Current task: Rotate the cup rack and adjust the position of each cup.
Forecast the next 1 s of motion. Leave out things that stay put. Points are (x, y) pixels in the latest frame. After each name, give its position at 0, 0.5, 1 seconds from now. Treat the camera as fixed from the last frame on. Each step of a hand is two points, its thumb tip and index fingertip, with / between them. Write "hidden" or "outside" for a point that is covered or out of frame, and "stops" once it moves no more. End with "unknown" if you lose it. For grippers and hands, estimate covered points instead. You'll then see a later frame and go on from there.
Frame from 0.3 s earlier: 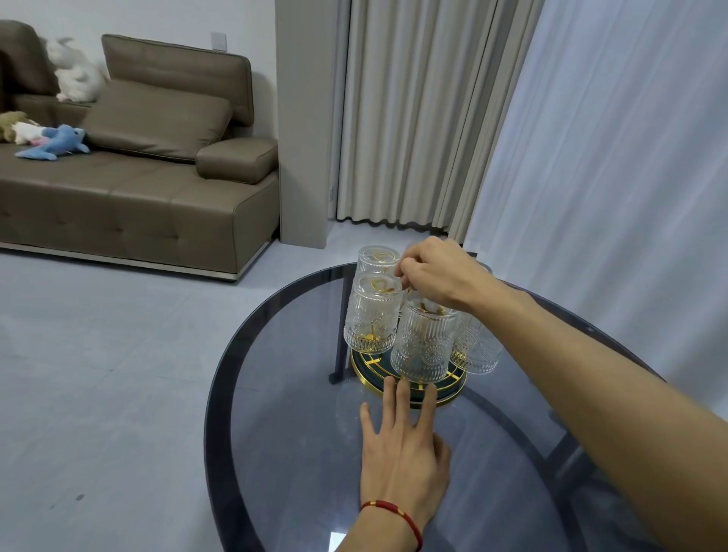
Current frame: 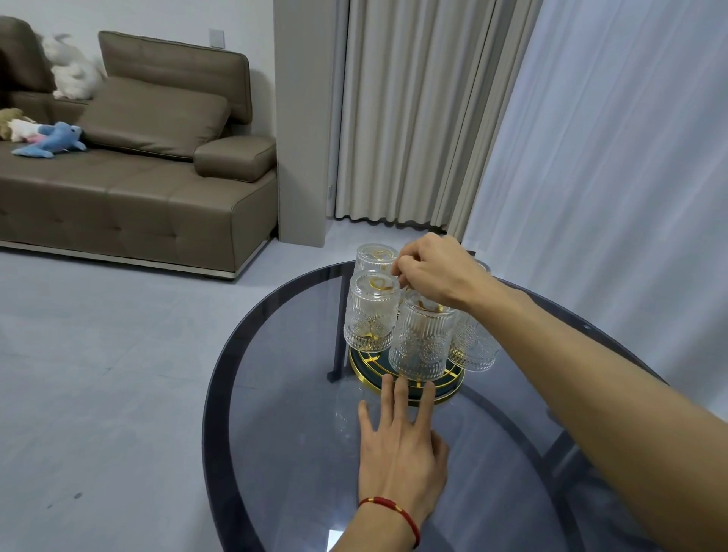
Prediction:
right hand: (409, 260)/(405, 281) (410, 262)/(395, 274) (434, 274)/(414, 289)

